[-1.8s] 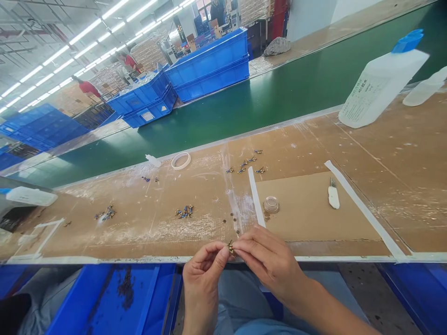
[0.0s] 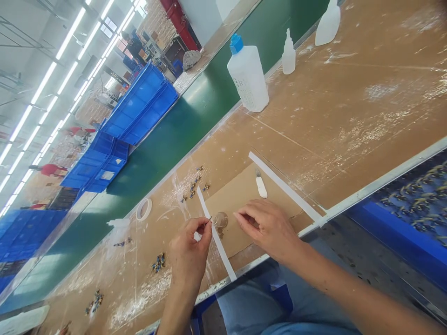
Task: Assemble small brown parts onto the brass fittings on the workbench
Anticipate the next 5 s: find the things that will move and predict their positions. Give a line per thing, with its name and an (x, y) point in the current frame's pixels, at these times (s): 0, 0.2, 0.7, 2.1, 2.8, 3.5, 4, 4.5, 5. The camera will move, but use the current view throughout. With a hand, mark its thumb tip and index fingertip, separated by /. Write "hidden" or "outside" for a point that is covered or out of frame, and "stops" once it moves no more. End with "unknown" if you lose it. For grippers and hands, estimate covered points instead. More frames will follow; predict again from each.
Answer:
small brass fitting: (211, 220) (210, 220) (192, 276) (194, 280) (190, 285) (192, 280) (199, 265) (200, 262) (202, 262)
left hand: (209, 223)/(211, 225) (207, 224)/(209, 225) (193, 281)/(189, 281) (193, 285)/(195, 283) (189, 289)/(191, 288) (190, 283)/(193, 282) (197, 272)/(199, 271) (198, 267)/(198, 267) (199, 267)/(201, 268)
right hand: (239, 213)/(242, 222) (238, 213)/(242, 222) (231, 249)/(231, 254) (211, 281)/(209, 284) (207, 291)/(205, 293) (208, 281)/(205, 284) (240, 256)/(235, 262) (253, 227)/(248, 228) (252, 225)/(250, 228)

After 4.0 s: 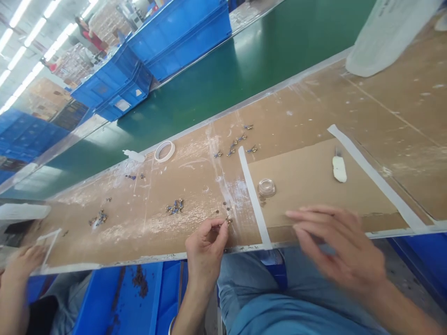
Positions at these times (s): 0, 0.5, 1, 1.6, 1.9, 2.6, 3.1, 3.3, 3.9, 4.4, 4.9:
small brass fitting: (228, 220) (229, 217) (231, 218) (232, 216) (233, 216) (234, 216) (232, 214) (229, 215) (232, 241) (247, 254) (262, 270)
small brown disc: (231, 220) (231, 220) (231, 220) (231, 220) (231, 220) (231, 217) (231, 216) (228, 216) (231, 242) (247, 256) (261, 267)
left hand: (226, 224)/(226, 225) (228, 220)/(225, 221) (229, 221)/(228, 223) (230, 220)/(230, 223) (231, 220)/(232, 223) (233, 219)/(234, 224) (232, 218)/(227, 220) (229, 218)/(221, 217) (233, 241)/(227, 244) (240, 257)/(235, 253) (253, 284)/(270, 289)
right hand: (298, 226)/(293, 229) (328, 201)/(326, 200) (329, 199)/(330, 200) (331, 199)/(333, 199) (331, 199)/(333, 200) (337, 199)/(340, 202) (340, 200)/(344, 202) (347, 203)/(349, 205) (278, 254)/(268, 249) (268, 261)/(259, 259) (276, 274)/(267, 269)

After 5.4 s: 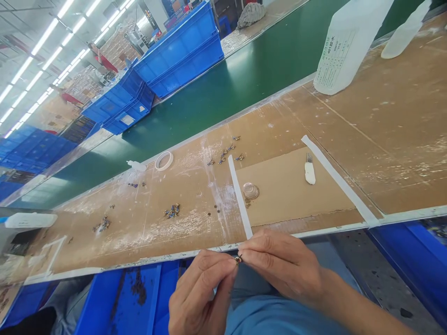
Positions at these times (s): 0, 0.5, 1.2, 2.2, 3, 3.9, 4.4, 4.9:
small brass fitting: (238, 259) (237, 257) (238, 256) (235, 255) (236, 260) (219, 252) (212, 253) (220, 256)
small brown disc: (240, 258) (239, 256) (240, 255) (237, 254) (237, 258) (221, 252) (214, 253) (223, 257)
left hand: (230, 272)/(240, 275) (231, 269)/(239, 272) (232, 267)/(241, 271) (230, 268)/(237, 265) (234, 267)/(235, 267) (218, 252)/(219, 254) (213, 251)/(213, 252) (217, 258)/(216, 256)
right hand: (252, 265)/(241, 258) (252, 262)/(241, 257) (253, 262)/(241, 260) (247, 256)/(236, 254) (249, 265)/(238, 262) (238, 253)/(227, 255) (231, 259)/(218, 259) (233, 258)/(223, 258)

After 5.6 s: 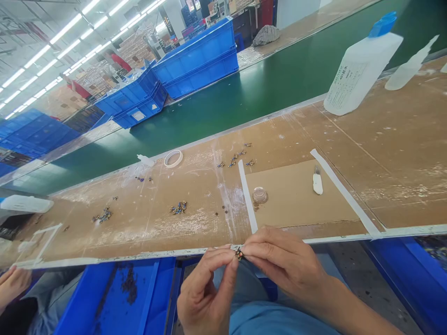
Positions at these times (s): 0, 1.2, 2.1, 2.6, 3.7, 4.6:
small brass fitting: (239, 253) (243, 259) (243, 263) (244, 262) (240, 251) (222, 246)
small brown disc: (240, 254) (241, 258) (243, 263) (244, 261) (240, 250) (223, 247)
left hand: (237, 263)/(237, 260) (232, 280)/(246, 270) (239, 275)/(245, 273) (240, 273)/(244, 273) (238, 262)/(240, 259) (223, 247)/(224, 249)
right hand: (252, 257)/(240, 254) (250, 255)/(237, 254) (257, 267)/(245, 265) (257, 264)/(246, 265) (250, 251)/(240, 251) (238, 249)/(227, 248)

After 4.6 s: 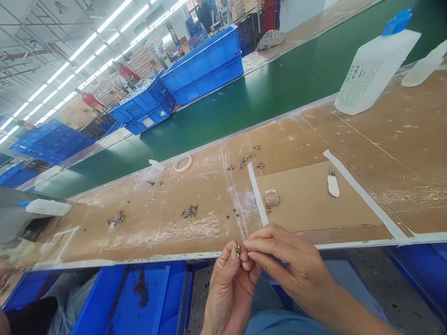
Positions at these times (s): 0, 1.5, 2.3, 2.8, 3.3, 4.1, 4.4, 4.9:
small brass fitting: (237, 249) (234, 231) (219, 166) stops
small brass fitting: hidden hidden hidden hidden hidden (218, 203) (236, 195) (265, 192)
small brown disc: (239, 250) (235, 230) hidden hidden hidden hidden hidden hidden
left hand: (238, 250)/(239, 252) (233, 235)/(232, 238) (220, 165)/(218, 169) (191, 188)/(193, 191) (194, 209)/(199, 207) (216, 200)/(215, 202) (235, 195)/(232, 194) (262, 195)/(263, 197)
right hand: (255, 252)/(244, 251) (316, 191)/(313, 190) (312, 196)/(307, 193) unknown

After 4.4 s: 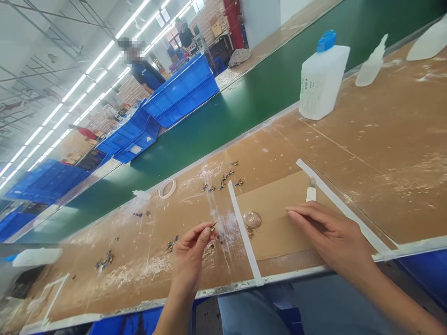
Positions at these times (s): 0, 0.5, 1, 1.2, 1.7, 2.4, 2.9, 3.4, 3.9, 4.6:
small brass fitting: (213, 226) (242, 219) (250, 212) (252, 213) (217, 232) (212, 246) (214, 246) (214, 245) (214, 242) (216, 242)
left hand: (210, 229)/(210, 225) (239, 223)/(241, 225) (247, 214)/(251, 217) (249, 215)/(252, 217) (215, 235)/(213, 234) (210, 250)/(209, 251) (211, 248)/(211, 250) (211, 247)/(213, 249) (212, 247)/(214, 249) (214, 243)/(215, 249)

